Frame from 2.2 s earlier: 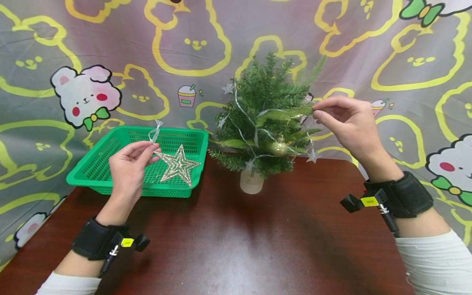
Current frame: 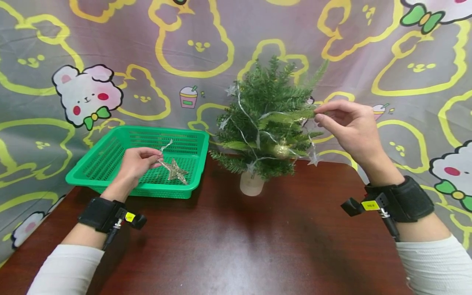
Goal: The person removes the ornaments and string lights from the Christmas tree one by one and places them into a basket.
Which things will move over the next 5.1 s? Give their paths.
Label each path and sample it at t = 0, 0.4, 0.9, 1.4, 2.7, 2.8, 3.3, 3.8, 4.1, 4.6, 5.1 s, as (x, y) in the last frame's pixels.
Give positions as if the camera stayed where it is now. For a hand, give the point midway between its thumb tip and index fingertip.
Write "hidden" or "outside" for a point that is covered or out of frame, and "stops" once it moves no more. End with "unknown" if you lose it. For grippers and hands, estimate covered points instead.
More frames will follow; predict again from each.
left hand: (159, 155) (161, 158) (160, 159) (157, 163) (153, 169) (152, 169) (153, 159) (163, 128) (178, 118) (237, 133) (264, 136)

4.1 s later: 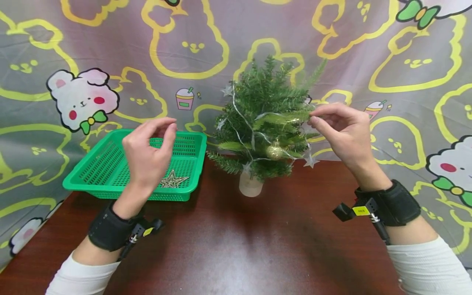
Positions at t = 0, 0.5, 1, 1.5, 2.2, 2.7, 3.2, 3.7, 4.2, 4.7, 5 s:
gold ball ornament: (274, 152) (274, 152) (274, 152) (274, 152) (274, 152) (274, 152) (274, 152) (264, 151) (260, 147) stops
left hand: (174, 121) (233, 135) (260, 137) (268, 135) (273, 133) (273, 134) (270, 131) (270, 128) (270, 125) stops

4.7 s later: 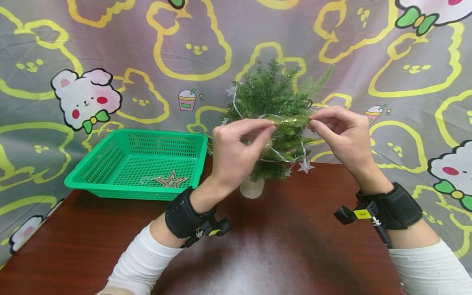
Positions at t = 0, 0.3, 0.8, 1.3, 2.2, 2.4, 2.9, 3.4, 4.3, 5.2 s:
gold ball ornament: (268, 145) (268, 145) (265, 144) (256, 142) (217, 136) (208, 137) (192, 140) (186, 143) (178, 155) (178, 167)
left hand: (275, 125) (274, 125) (272, 125) (262, 123) (218, 117) (208, 118) (192, 122) (188, 127) (180, 141) (182, 156)

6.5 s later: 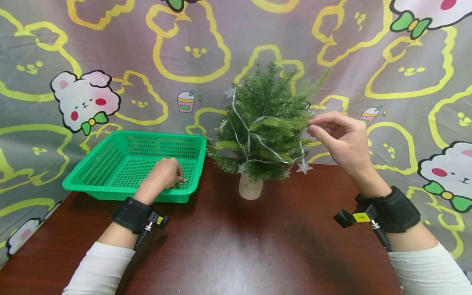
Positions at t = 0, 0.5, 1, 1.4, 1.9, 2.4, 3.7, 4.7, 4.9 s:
left hand: (182, 182) (184, 185) (185, 186) (188, 177) (202, 148) (231, 117) (271, 118) (292, 105) (296, 101)

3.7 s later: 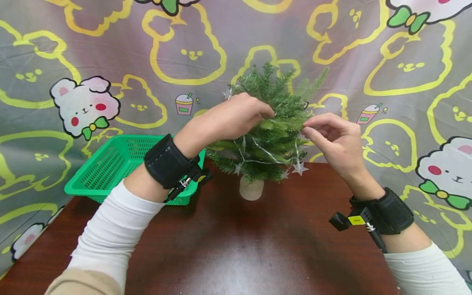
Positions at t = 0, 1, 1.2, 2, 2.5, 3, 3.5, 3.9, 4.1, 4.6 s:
star string lights: (249, 139) (249, 139) (249, 139) (253, 139) (253, 138) (252, 138) (253, 138) (261, 139) stops
left hand: (268, 119) (288, 105) (292, 101) (293, 106) (305, 100) (322, 90) (321, 95) (316, 93) (311, 78) (326, 71)
right hand: (306, 127) (311, 126) (313, 124) (314, 147) (304, 154) (303, 152) (305, 149) (305, 145) stops

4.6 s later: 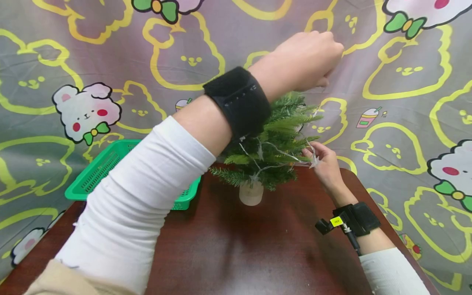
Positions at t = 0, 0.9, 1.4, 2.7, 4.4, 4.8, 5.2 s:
left hand: (322, 76) (320, 66) (315, 48) (313, 68) (315, 85) (318, 80) (306, 64)
right hand: (303, 147) (304, 148) (305, 149) (264, 188) (265, 194) stops

